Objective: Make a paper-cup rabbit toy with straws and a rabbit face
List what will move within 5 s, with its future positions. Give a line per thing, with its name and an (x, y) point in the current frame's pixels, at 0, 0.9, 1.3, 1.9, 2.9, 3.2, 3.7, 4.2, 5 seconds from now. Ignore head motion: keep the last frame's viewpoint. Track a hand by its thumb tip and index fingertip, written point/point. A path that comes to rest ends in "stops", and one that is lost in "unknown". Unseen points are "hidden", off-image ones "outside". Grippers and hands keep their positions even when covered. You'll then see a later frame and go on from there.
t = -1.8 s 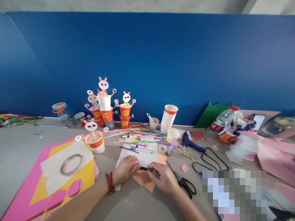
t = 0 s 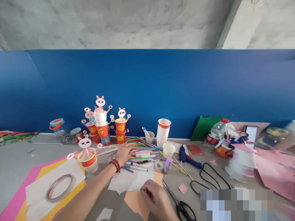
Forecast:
red paper cup with gold characters: (164, 125) (164, 125) (165, 123) (162, 120) (133, 144) (132, 148) (139, 163) (138, 164) (140, 160)
white paper cup: (163, 132) (163, 132) (164, 131) hidden (140, 157) (141, 160) (146, 174) (145, 176) (141, 174)
white paper cup: hidden hidden hidden hidden (163, 167) (150, 171) (149, 181) (146, 194) (141, 190)
left hand: (132, 150)/(134, 151) (156, 148)/(158, 147) (164, 128)/(162, 122) (164, 129)/(155, 108) (129, 144)/(133, 139) (132, 153)/(130, 141) (138, 168)/(131, 149) (138, 168)/(131, 147) (134, 167)/(136, 145)
right hand: (145, 190)/(144, 196) (147, 194)/(144, 196) (147, 197)/(142, 196) (146, 196)/(143, 198) (154, 175)/(159, 158) (141, 180)/(146, 157) (140, 178)/(141, 161) (137, 181)/(139, 165) (135, 177)/(137, 161)

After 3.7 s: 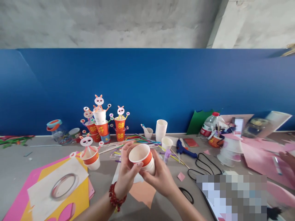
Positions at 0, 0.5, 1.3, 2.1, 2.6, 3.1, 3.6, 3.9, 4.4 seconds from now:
red paper cup with gold characters: (141, 156) (139, 157) (141, 153) (151, 149) (143, 153) (157, 144) (159, 146) (167, 143) (196, 130)
white paper cup: (148, 165) (146, 167) (143, 166) (143, 161) (137, 163) (123, 159) (129, 172) (129, 173) (161, 111)
white paper cup: (151, 171) (149, 183) (144, 180) (131, 170) (130, 172) (129, 174) (133, 174) (133, 175) (161, 117)
left hand: (141, 159)/(133, 143) (140, 160)/(133, 142) (137, 158)/(137, 139) (135, 180)/(132, 159) (146, 173)/(138, 141) (127, 168)/(122, 150) (132, 183)/(127, 160) (132, 186)/(129, 163) (168, 117)/(157, 105)
right hand: (142, 169)/(143, 154) (140, 171)/(141, 157) (138, 168)/(138, 154) (152, 148)/(149, 139) (144, 156)/(144, 140) (166, 139)/(165, 130) (167, 143)/(165, 129) (177, 139)/(174, 125) (211, 132)/(219, 121)

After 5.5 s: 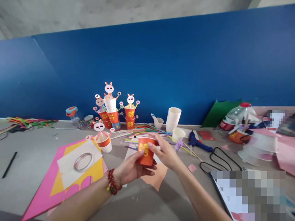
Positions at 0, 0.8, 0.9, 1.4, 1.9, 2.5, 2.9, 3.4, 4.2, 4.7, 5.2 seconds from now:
red paper cup with gold characters: (146, 151) (143, 162) (142, 161) (136, 161) (144, 170) (136, 164) (142, 169) (138, 157) (142, 149) stops
black-handled scissors: hidden (184, 176) (184, 174) (151, 168) (153, 163) (151, 160) (156, 160) (167, 164) (160, 175) stops
left hand: (145, 150)/(154, 153) (147, 174)/(142, 154) (145, 170)/(143, 155) (133, 162)/(143, 153) (141, 176)/(149, 166) (130, 162)/(142, 162) (136, 167)/(149, 169) (136, 156)/(144, 157) (140, 146)/(148, 148) (140, 146)/(151, 149) (141, 145)/(152, 152)
right hand: (150, 142)/(148, 135) (188, 177)/(188, 180) (186, 176)/(187, 178) (149, 159)/(154, 164) (150, 159)/(155, 163) (152, 172)/(148, 156) (156, 157)/(152, 161) (164, 157)/(158, 162) (154, 168)/(150, 171) (154, 168)/(151, 174) (153, 167)/(149, 172)

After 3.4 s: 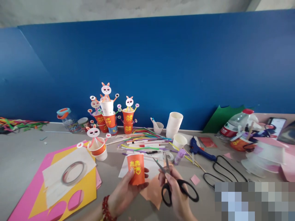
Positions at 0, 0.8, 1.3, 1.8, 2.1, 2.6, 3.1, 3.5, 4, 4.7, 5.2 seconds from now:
red paper cup with gold characters: (136, 169) (141, 160) (141, 160) (140, 160) (139, 160) (138, 159) (140, 161) (140, 160) (144, 159) (149, 161) (148, 160)
black-handled scissors: (171, 180) (161, 192) (162, 193) (162, 194) (163, 191) (159, 193) (160, 190) (160, 191) (165, 186) (170, 181) (170, 187)
left hand: (134, 167)/(143, 169) (138, 156)/(148, 158) (139, 155)/(151, 160) (140, 155)/(152, 163) (140, 156)/(152, 164) (140, 155)/(150, 163) (141, 157)/(149, 164) (142, 158)/(149, 163) (147, 157)/(150, 164) stops
right hand: (166, 171)/(160, 175) (154, 183)/(150, 186) (154, 183)/(151, 190) (153, 182)/(149, 188) (157, 178)/(149, 185) (152, 180)/(147, 189) (151, 178)/(146, 184) (150, 177)/(149, 186) (155, 172)/(153, 182) (161, 170)/(156, 178) (158, 173)/(156, 183)

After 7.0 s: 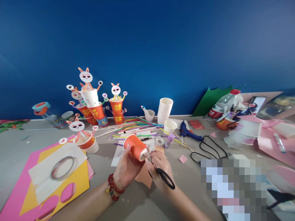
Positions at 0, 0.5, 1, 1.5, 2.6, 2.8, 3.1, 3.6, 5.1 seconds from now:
black-handled scissors: (157, 169) (154, 180) (155, 182) (155, 171) (156, 175) (155, 169) (155, 180) (154, 184) (167, 164)
left hand: (132, 144)/(140, 143) (135, 145)/(144, 148) (137, 146)/(145, 153) (135, 147)/(144, 151) (135, 146)/(144, 151) (135, 146)/(145, 152) (136, 144)/(145, 150) (138, 147)/(144, 155) (133, 145)/(140, 144)
right hand: (148, 159)/(146, 166) (144, 161)/(142, 167) (143, 162)/(145, 170) (145, 161)/(141, 168) (144, 164)/(141, 169) (145, 161)/(143, 171) (144, 162)/(145, 168) (144, 162)/(146, 171) (160, 154)/(154, 160)

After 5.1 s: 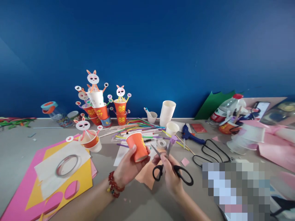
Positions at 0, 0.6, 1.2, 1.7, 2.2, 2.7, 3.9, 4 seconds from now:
red paper cup with gold characters: (138, 147) (133, 161) (132, 168) (135, 169) (138, 169) (134, 173) (139, 165) (138, 165)
black-handled scissors: (169, 165) (167, 167) (162, 166) stops
left hand: (137, 145)/(144, 145) (131, 162)/(140, 155) (126, 165)/(138, 160) (129, 172)/(137, 153) (133, 166)/(136, 150) (131, 164)/(138, 152) (137, 171)/(138, 156) (136, 171)/(139, 161)
right hand: (162, 155)/(156, 161) (158, 156)/(151, 159) (153, 159)/(147, 154) (151, 160)/(144, 156) (151, 158)/(146, 159) (150, 159)/(145, 164) (151, 159)/(148, 168) (150, 160)/(147, 169)

